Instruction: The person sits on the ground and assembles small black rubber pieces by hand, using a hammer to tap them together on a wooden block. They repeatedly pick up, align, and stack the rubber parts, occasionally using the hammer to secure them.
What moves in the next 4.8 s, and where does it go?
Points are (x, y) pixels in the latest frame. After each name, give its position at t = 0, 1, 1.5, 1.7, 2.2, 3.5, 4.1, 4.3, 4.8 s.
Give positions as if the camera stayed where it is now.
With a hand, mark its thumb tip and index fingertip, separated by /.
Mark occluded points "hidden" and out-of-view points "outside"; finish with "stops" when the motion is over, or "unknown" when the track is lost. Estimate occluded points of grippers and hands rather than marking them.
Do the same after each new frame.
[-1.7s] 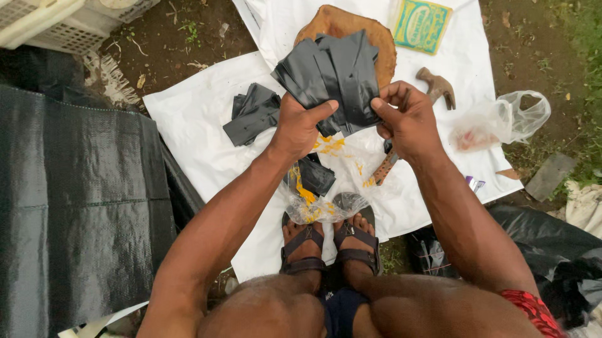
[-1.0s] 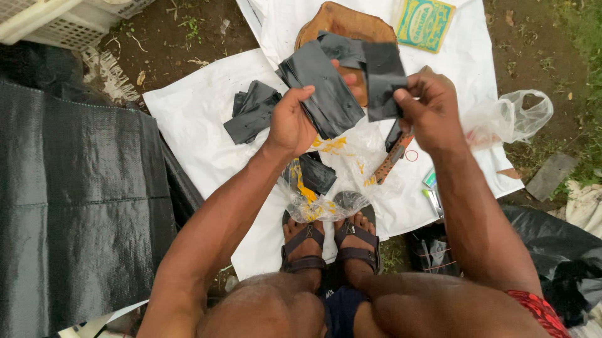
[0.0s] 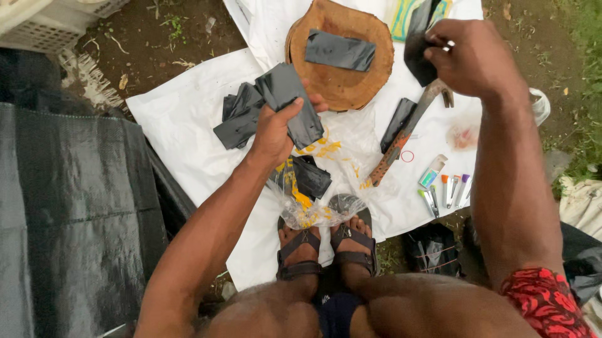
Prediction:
stack of black rubber pieces: (291, 103) (289, 76) (293, 60) (300, 59) (298, 67) (308, 75) (318, 69) (322, 71) (323, 79)
black rubber piece: (423, 45) (347, 28) (344, 29) hidden hidden (362, 32) stops
black rubber piece: hidden hidden hidden hidden (354, 40) (400, 54) (403, 66) (395, 72) (373, 74)
left hand: (300, 102)/(305, 84) (282, 84)/(303, 51) (289, 63)/(306, 47) (301, 64)/(305, 51) (293, 73)/(301, 60) (306, 82)/(306, 60) (319, 83)/(316, 73) (326, 86)/(323, 73) (332, 93)/(329, 74)
right hand: (429, 53)/(432, 40) (359, 45)/(366, 17) (357, 54)/(362, 14) (342, 61)/(347, 46) (362, 51)/(362, 43) (406, 59)/(403, 48) (407, 76)/(401, 58) (401, 89)/(393, 65) (370, 91)/(365, 67)

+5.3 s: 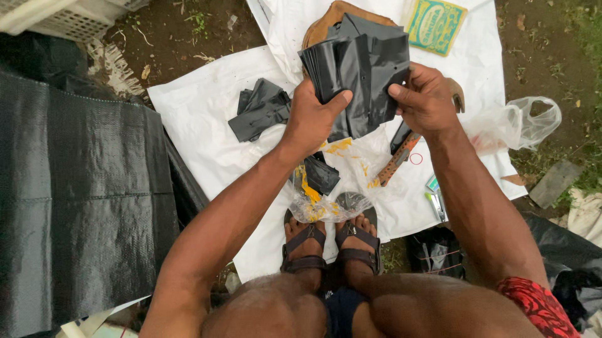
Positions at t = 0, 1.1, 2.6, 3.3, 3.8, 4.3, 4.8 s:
stack of black rubber pieces: (339, 80) (327, 81) (352, 103) (339, 121) (250, 80) (182, 88) (242, 64)
black rubber piece: (388, 77) (409, 93) (435, 106) (418, 106) (342, 100) (259, 91) (324, 40)
black rubber piece: hidden (383, 100) (419, 91) (400, 98) (334, 105) (253, 108) (254, 109)
left hand: (349, 95)/(346, 80) (334, 88)/(345, 73) (376, 128)/(366, 100) (352, 132)/(349, 114) (233, 77)/(247, 57) (165, 89)/(174, 66) (227, 65)/(241, 36)
right hand: (391, 87)/(385, 78) (410, 98)/(406, 89) (425, 95)/(402, 106) (410, 96)/(389, 111) (324, 95)/(325, 105) (266, 82)/(268, 80) (327, 24)/(340, 22)

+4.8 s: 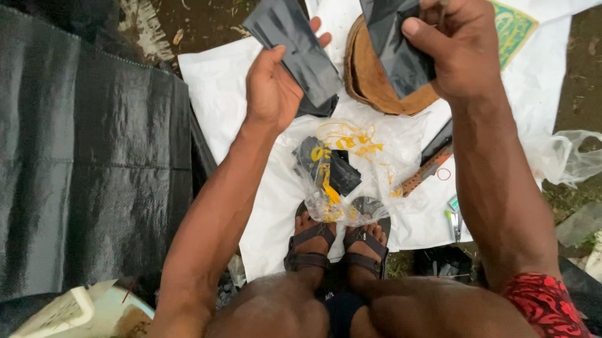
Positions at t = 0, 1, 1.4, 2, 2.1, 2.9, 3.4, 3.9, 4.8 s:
stack of black rubber pieces: (295, 49) (382, 59) (379, 71) (398, 86) (398, 87) (371, 93) (377, 85) (359, 86) (358, 84)
black rubber piece: (399, 42) (425, 89) (473, 80) hidden hidden hidden hidden hidden hidden
black rubber piece: (291, 95) (302, 101) stops
left hand: (280, 48)/(300, 17) (395, 63)/(398, 60) (370, 55)/(394, 53) (386, 71)/(401, 68) (387, 73)/(408, 73) (375, 66)/(394, 70) (384, 75)/(420, 54) (346, 46)/(340, 11) (349, 50)/(339, 25)
right hand: (407, 25)/(424, 26) (426, 89)/(433, 94) (480, 86)/(478, 76) (407, 95)/(404, 93) (403, 96)/(401, 93) (403, 143)/(408, 105) (402, 117)/(402, 115) (392, 125)/(387, 114) (366, 139)/(396, 99)

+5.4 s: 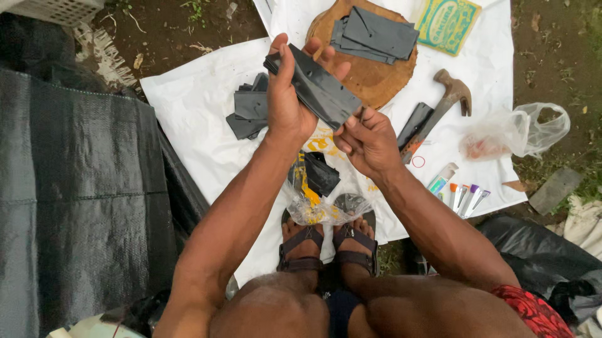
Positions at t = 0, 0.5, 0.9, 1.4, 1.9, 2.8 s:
stack of black rubber pieces: (314, 86) (309, 85) (310, 86) (311, 86) (323, 98) (336, 74)
left hand: (281, 51)/(286, 37) (282, 52)/(275, 31) (282, 52)/(282, 39) (285, 54)/(285, 37) (309, 76)/(301, 59) (320, 79)/(305, 50)
right hand: (352, 115)/(350, 119) (353, 108)/(351, 121) (354, 106)/(352, 117) (353, 110)/(351, 121) (353, 116)/(360, 121) (370, 77)/(377, 82)

